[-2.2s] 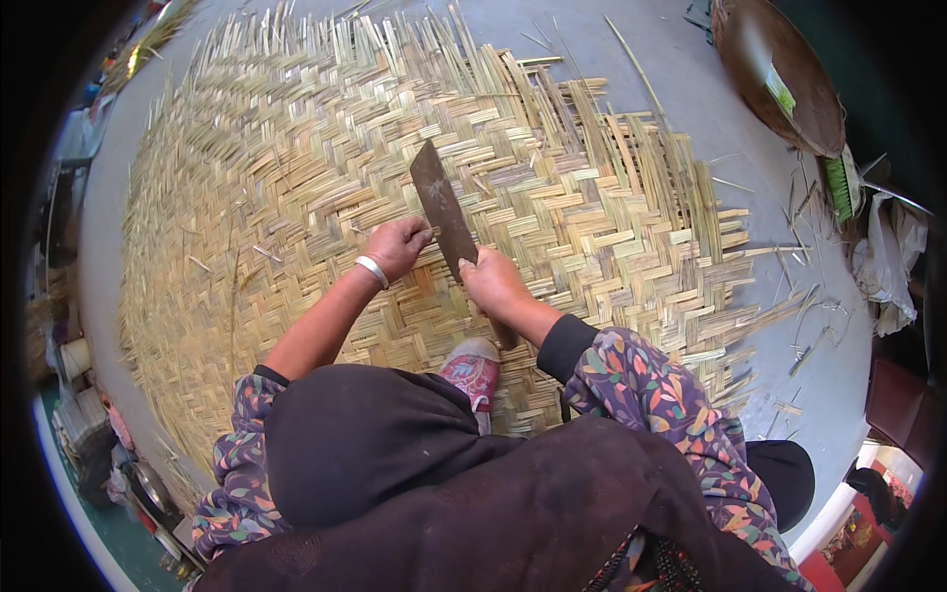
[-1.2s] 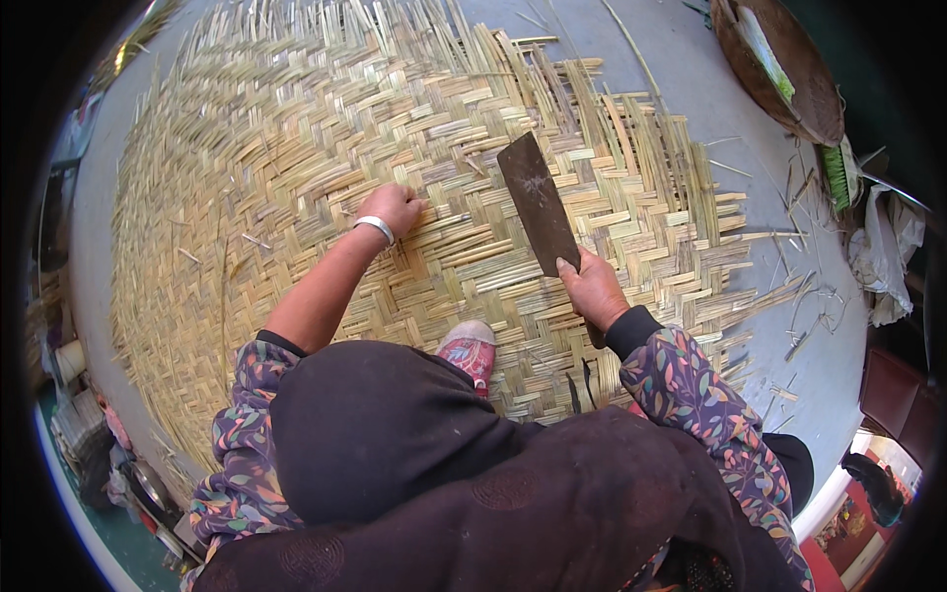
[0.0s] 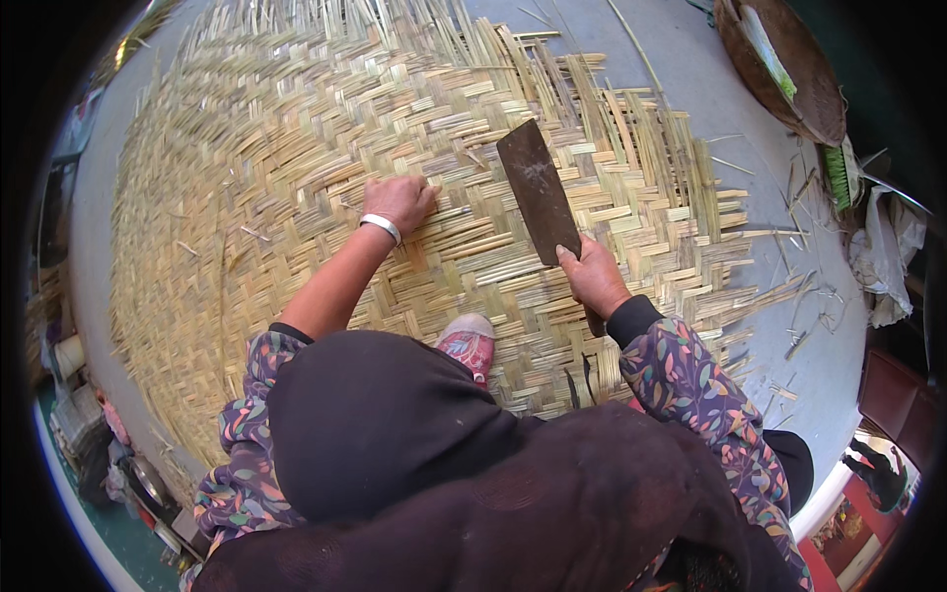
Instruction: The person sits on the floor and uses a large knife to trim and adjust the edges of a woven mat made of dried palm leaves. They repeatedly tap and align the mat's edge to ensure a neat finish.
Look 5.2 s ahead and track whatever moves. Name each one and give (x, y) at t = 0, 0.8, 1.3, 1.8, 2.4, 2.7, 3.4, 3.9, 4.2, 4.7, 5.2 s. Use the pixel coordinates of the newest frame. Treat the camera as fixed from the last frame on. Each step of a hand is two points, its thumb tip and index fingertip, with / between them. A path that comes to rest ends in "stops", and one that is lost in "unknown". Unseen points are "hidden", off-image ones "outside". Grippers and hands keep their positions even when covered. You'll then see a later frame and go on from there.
large rectangular cleaver: (543, 206) (547, 205) (545, 205) (542, 204) (548, 216) (646, 255) (669, 304) (674, 308) (686, 295) (705, 234) (693, 180)
long pale reed strip: (636, 43) (636, 43) (636, 43) (636, 43) (636, 43) (636, 43) (636, 43) (636, 43) (636, 43) (624, 31) (619, 18)
left hand: (434, 187)/(417, 192) (424, 181)/(405, 152) (441, 172)/(411, 143) (402, 198)/(369, 166) (411, 200)/(376, 163) (401, 199)/(367, 163) (666, 118)/(658, 82) (772, 112)/(773, 84) (696, 110)/(703, 89) (642, 118)/(657, 118) (653, 128)/(655, 125)
right hand: (558, 250)/(560, 242) (561, 250)/(563, 243) (560, 248)/(565, 241) (558, 248)/(561, 239) (593, 255)/(591, 244) (704, 292)/(695, 281) (686, 346)/(688, 313) (687, 350)/(689, 317) (700, 340)/(701, 309) (733, 285)/(726, 246) (725, 234)/(713, 191)

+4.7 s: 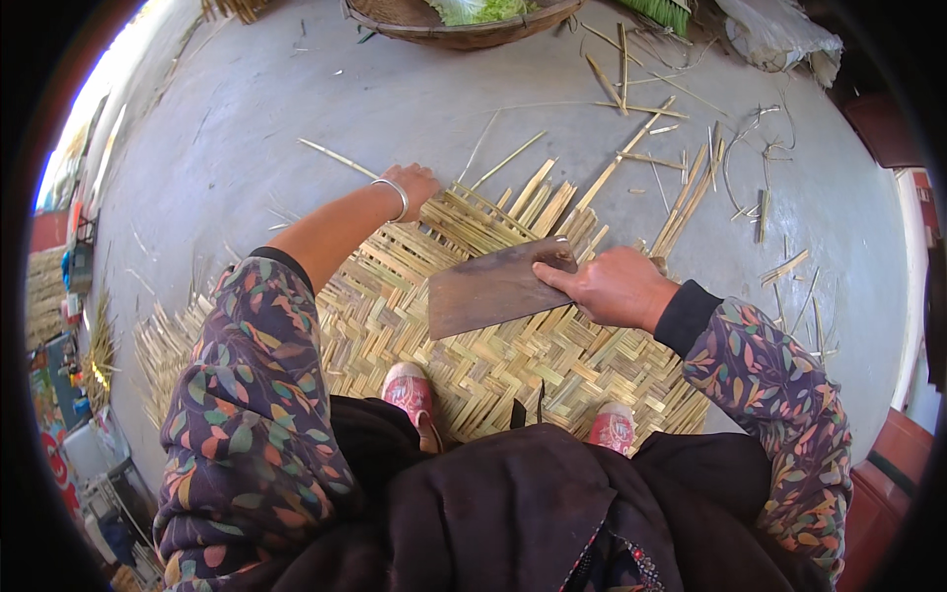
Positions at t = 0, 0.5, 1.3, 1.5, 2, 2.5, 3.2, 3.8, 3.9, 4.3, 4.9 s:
large rectangular cleaver: (513, 284) (478, 232) (475, 243) (464, 255) (484, 315) (467, 251) (482, 269) (525, 253) (526, 250) (533, 252) (523, 251)
short wide reed piece: (534, 184) (534, 184) (534, 184) (534, 184) (534, 184) (534, 184) (534, 184) (546, 177) (546, 178) (554, 182) (557, 53)
left hand: (412, 215)/(429, 192) (425, 213)/(432, 200) (443, 221)/(435, 230) (509, 196)/(499, 205) (434, 209)/(433, 198) (422, 222)/(412, 223) (503, 142)/(497, 136) (553, 192)/(538, 195) (556, 189)/(544, 196) (560, 188)/(553, 201) (588, 81)/(555, 92)
right hand: (588, 294)/(547, 268) (547, 246)/(503, 220) (529, 249)/(494, 220) (522, 250)/(493, 221) (550, 330)/(513, 298) (526, 263)/(490, 235) (541, 310)/(522, 264) (583, 298)/(568, 258) (581, 299)/(568, 254) (577, 290)/(566, 251) (572, 294)/(562, 260)

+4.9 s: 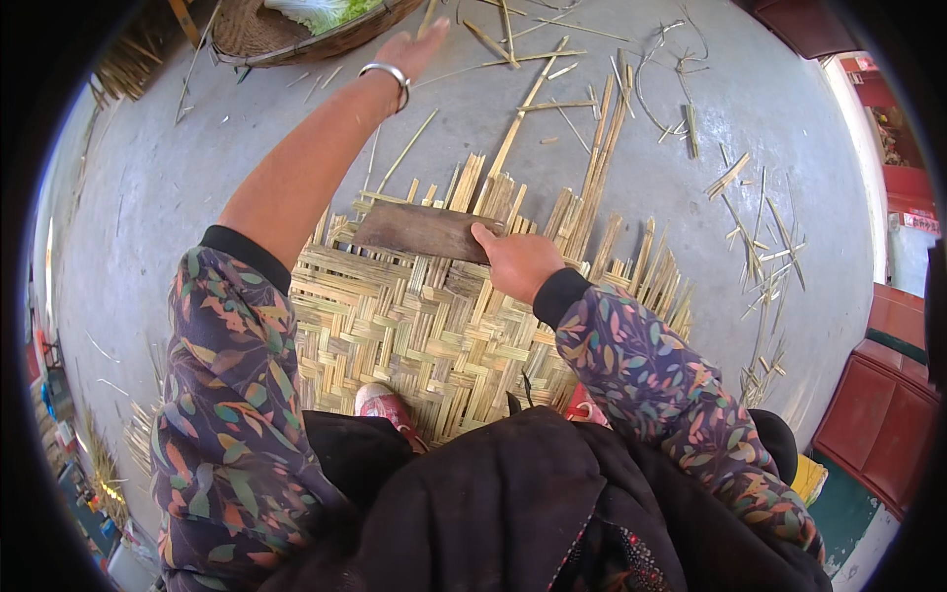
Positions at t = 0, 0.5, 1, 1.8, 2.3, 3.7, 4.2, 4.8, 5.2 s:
large rectangular cleaver: (441, 234) (452, 239) (458, 234) (451, 231) (450, 252) (457, 239) (464, 242) (441, 240) (422, 251)
long yellow reed strip: (525, 105) (525, 105) (525, 105) (525, 105) (527, 102) (487, 48) (462, 97) stops
left hand: (464, 40)/(434, 60) (479, 182)/(452, 183) (485, 169)/(469, 179) (489, 108)/(477, 129) (511, 153)/(493, 165) (444, 211)/(469, 205) (465, 219)/(466, 218) (350, 218)/(337, 218) (333, 213)/(333, 212)
right hand: (503, 264)/(484, 231) (515, 270)/(490, 229) (509, 258)/(486, 222) (497, 260)/(482, 221) (506, 281)/(483, 241) (521, 265)/(498, 229) (524, 265)/(500, 227) (515, 265)/(486, 229) (492, 271)/(463, 244)

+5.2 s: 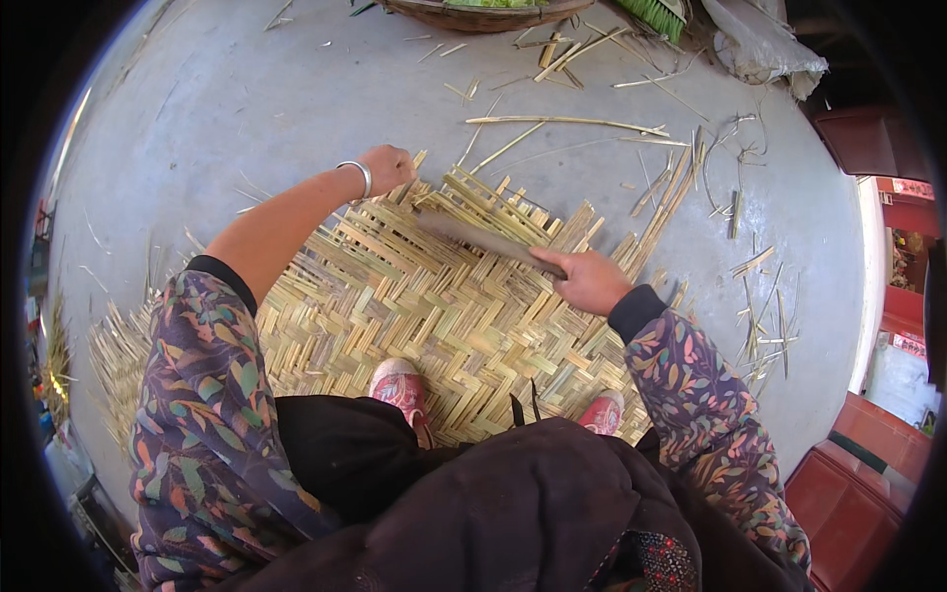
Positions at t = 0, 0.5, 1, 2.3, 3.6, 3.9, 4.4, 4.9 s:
large rectangular cleaver: (496, 244) (559, 201) (523, 208) (471, 240) (490, 239) (479, 241) (479, 249) (481, 232)
left hand: (412, 176)/(407, 175) (465, 211)/(462, 190) (465, 230)/(457, 216) (524, 184)/(508, 205) (482, 203)/(462, 196) (489, 206)/(469, 210) (476, 201)/(461, 208) (461, 63)/(439, 68)
right hand: (559, 284)/(536, 251) (604, 239)/(593, 229) (557, 224)/(546, 221) (539, 266)/(529, 257) (550, 264)/(540, 258) (550, 267)/(540, 263) (537, 271)/(531, 263) (543, 254)/(535, 247)

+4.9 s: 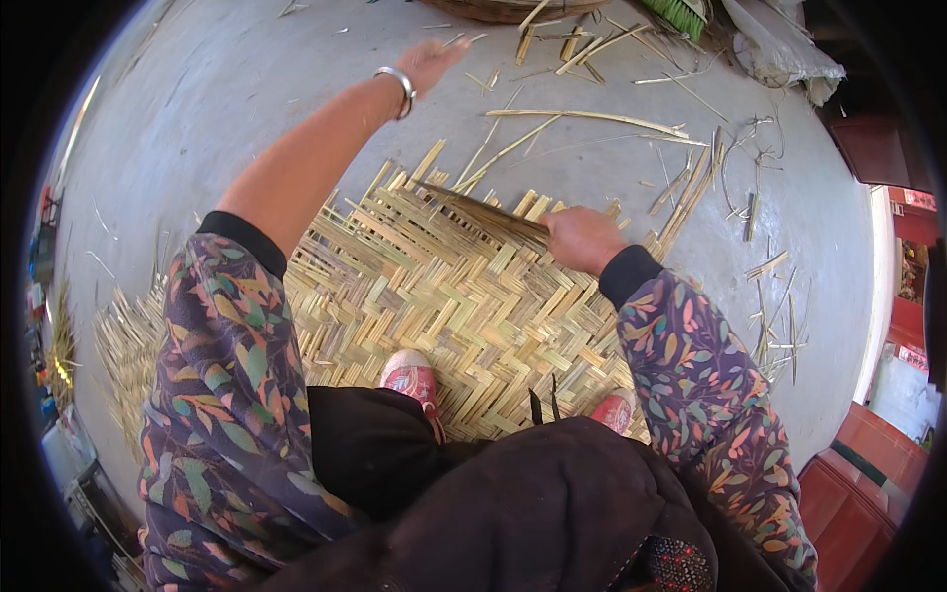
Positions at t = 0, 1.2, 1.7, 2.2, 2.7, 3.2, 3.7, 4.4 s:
large rectangular cleaver: (493, 216) (426, 222) (435, 212) (433, 208) (430, 202) (393, 173) (380, 224) (381, 218)
thin greenish reed strip: (509, 149) (509, 149) (512, 130) (508, 103) (387, 28) hidden hidden hidden
left hand: (475, 47)/(453, 53) (465, 186)/(443, 183) (455, 183)/(451, 182) (465, 164)/(458, 180) (409, 42)/(408, 51) (356, 80)/(367, 91) (410, 155)/(393, 158) (397, 167)/(394, 172)
right hand: (554, 240)/(546, 233) (490, 233)/(488, 235) (486, 226)/(484, 228) (484, 225)/(485, 225) (493, 216)/(490, 214) (456, 204)/(470, 190) (450, 231)/(451, 235) (446, 225)/(448, 225)

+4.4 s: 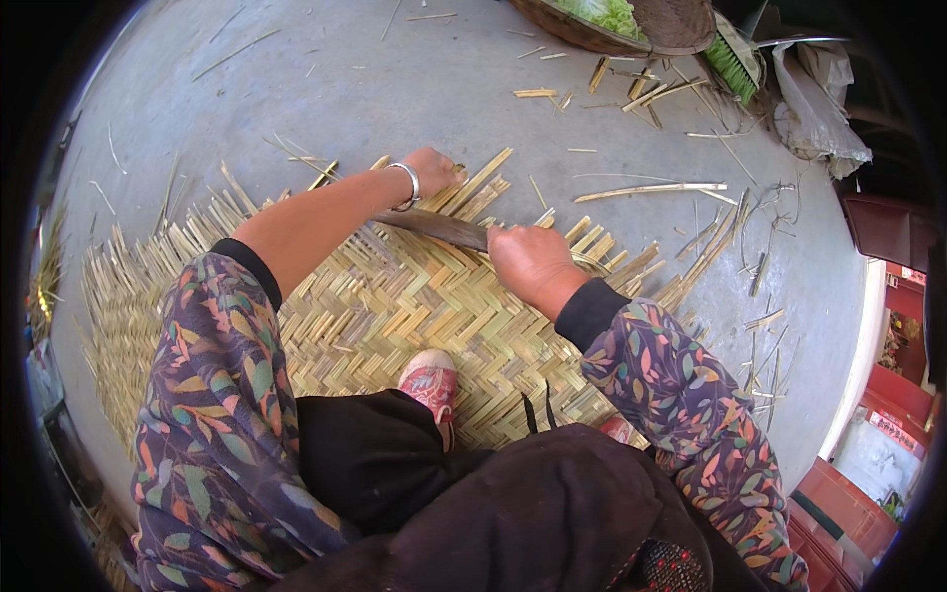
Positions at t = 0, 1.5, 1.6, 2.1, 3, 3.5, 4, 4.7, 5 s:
large rectangular cleaver: (441, 229) (455, 235) (456, 236) (452, 234) (464, 239) (455, 232) (443, 217) (417, 232) (395, 211)
left hand: (452, 176)/(445, 179) (476, 186)/(459, 170) (469, 190)/(463, 179) (487, 182)/(472, 189) (501, 196)/(490, 177) (506, 193)/(490, 200) (473, 79)/(460, 74) (348, 188)/(359, 183) (354, 182)/(354, 180)
right hand: (506, 251)/(505, 251) (505, 260)/(505, 262) (505, 263)/(505, 266) (499, 259)/(500, 257) (501, 263)/(501, 262) (497, 256)/(499, 259) (502, 246)/(504, 247) (494, 234)/(491, 231) (471, 217)/(469, 216)

